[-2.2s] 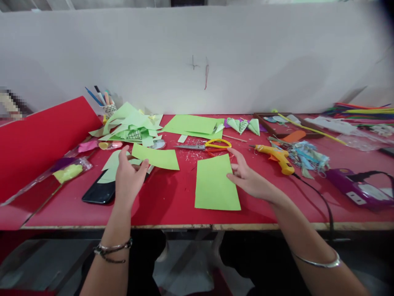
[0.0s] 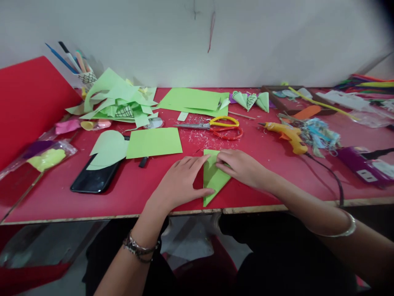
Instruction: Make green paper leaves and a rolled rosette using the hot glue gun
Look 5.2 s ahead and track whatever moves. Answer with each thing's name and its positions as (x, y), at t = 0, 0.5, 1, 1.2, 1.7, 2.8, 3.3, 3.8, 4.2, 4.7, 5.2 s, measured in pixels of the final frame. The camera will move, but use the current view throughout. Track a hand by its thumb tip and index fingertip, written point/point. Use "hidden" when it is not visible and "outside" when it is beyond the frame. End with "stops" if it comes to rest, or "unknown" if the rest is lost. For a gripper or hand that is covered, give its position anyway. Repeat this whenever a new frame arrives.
green origami paper: (214, 176) (214, 176) (214, 174) (214, 173) (213, 173) (220, 168) (220, 170) (229, 188) (222, 184) (220, 180) (220, 178)
left hand: (215, 191)/(212, 157) (213, 192)/(210, 161) (212, 200)/(211, 164) (211, 199)/(212, 164) (204, 202)/(213, 174) (203, 206)/(213, 174) (207, 203)/(216, 175) (221, 224)/(224, 194) (219, 215)/(224, 200) (216, 197)/(212, 193) (210, 191)/(195, 193)
right hand: (216, 164)/(221, 168) (216, 164)/(220, 167) (217, 163)/(219, 165) (217, 163)/(219, 165) (217, 163)/(218, 164) (231, 210)/(214, 198) (255, 177)/(241, 168) (254, 213)/(236, 181) (234, 216)/(229, 199) (233, 197)/(226, 196) (224, 186)/(229, 185)

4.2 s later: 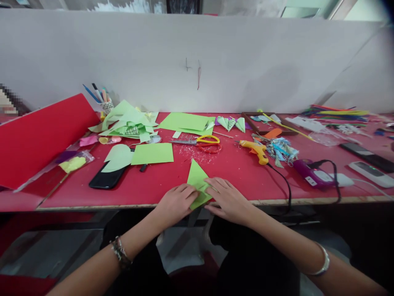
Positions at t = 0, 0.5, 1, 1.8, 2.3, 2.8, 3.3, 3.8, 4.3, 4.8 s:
green origami paper: (199, 184) (198, 181) (198, 181) (198, 180) (197, 179) (194, 181) (197, 180) (198, 186) (189, 193) (188, 187)
left hand: (195, 206)/(200, 196) (194, 193)/(192, 192) (190, 189)/(180, 192) (189, 188)/(183, 188) (191, 208)/(199, 190) (170, 212)/(181, 190) (170, 211)/(180, 191) (179, 207)/(187, 194) (192, 194)/(186, 197) (173, 177)/(172, 181)
right hand: (206, 207)/(204, 195) (205, 193)/(202, 194) (201, 186)/(206, 186) (202, 187)/(210, 189) (201, 184)/(209, 189) (200, 189)/(191, 181) (209, 202)/(202, 191) (218, 192)/(211, 182) (195, 192)/(193, 194) (224, 179)/(223, 186)

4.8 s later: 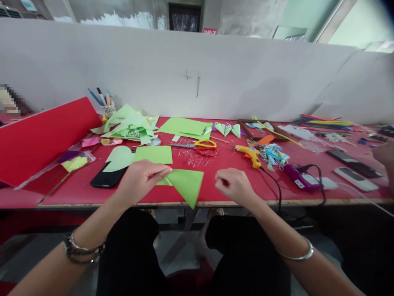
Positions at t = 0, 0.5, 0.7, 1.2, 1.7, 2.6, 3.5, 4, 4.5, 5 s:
green origami paper: (187, 184) (195, 197) (199, 190) (190, 189) (194, 190) (192, 167) (196, 172) (203, 175) (199, 178) (197, 180)
left hand: (174, 175)/(172, 179) (188, 174)/(184, 180) (169, 163)/(168, 169) (196, 171)/(195, 167) (192, 172)/(186, 180) (179, 160)/(187, 172) (189, 171)/(189, 185) (188, 174)/(198, 160) (195, 176)/(196, 168) (194, 175)/(196, 169)
right hand: (220, 179)/(218, 185) (193, 182)/(198, 189) (199, 178)/(210, 187) (200, 169)/(201, 175) (203, 162)/(203, 171) (210, 178)/(204, 179) (203, 161)/(208, 168) (203, 164)/(202, 162) (206, 166)/(203, 162) (205, 170)/(202, 166)

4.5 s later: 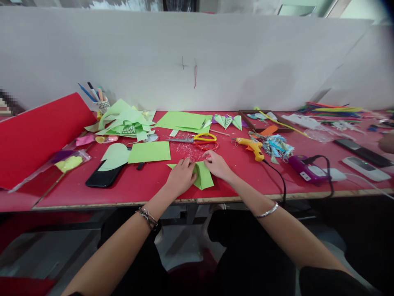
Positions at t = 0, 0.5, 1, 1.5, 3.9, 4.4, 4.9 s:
green origami paper: (199, 174) (197, 176) (184, 168) (182, 168) (173, 171) (191, 177) (194, 178)
small green paper strip: hidden hidden (201, 171) (206, 172) (131, 115) hidden hidden
left hand: (194, 173)/(195, 164) (193, 172)/(195, 165) (196, 179)/(196, 168) (198, 179)/(198, 168) (197, 184)/(194, 169) (193, 184)/(182, 163) (186, 175)/(187, 174)
right hand: (205, 161)/(202, 157) (205, 165)/(201, 162) (203, 168)/(202, 159) (206, 171)/(209, 158) (133, 118)/(139, 110) (175, 142)/(170, 140) (196, 196)/(189, 168)

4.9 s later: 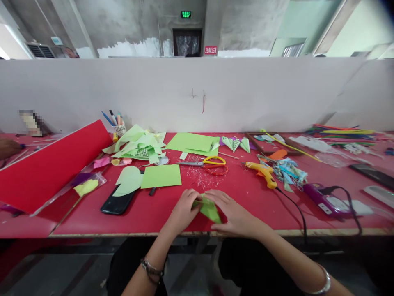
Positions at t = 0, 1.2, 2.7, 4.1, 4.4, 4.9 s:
green origami paper: (208, 209) (204, 205) (206, 204) (211, 206) (202, 215) (202, 215)
left hand: (200, 204)/(201, 204) (194, 208)/(191, 213) (184, 217)/(198, 202) (199, 210)/(205, 194) (187, 210)/(194, 213) (193, 226)/(195, 223)
right hand: (212, 230)/(203, 197) (212, 203)/(215, 209) (197, 225)/(189, 216) (224, 216)/(218, 197) (231, 213)/(210, 200) (217, 220)/(208, 221)

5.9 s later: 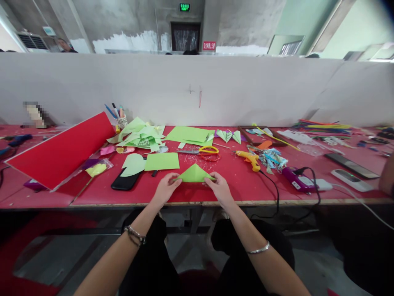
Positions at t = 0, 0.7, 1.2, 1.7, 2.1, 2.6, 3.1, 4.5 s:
left hand: (182, 179)/(180, 176) (191, 176)/(186, 168) (196, 178)/(196, 182) (195, 181)/(196, 178) (195, 181)/(196, 178) (197, 181)/(198, 180) (195, 181)/(196, 178) (202, 188)/(202, 181)
right hand: (205, 178)/(208, 179) (201, 177)/(199, 175) (200, 177)/(199, 180) (199, 180)/(197, 181) (200, 181)/(199, 179) (201, 180)/(201, 181) (198, 183)/(197, 183) (200, 181)/(200, 177)

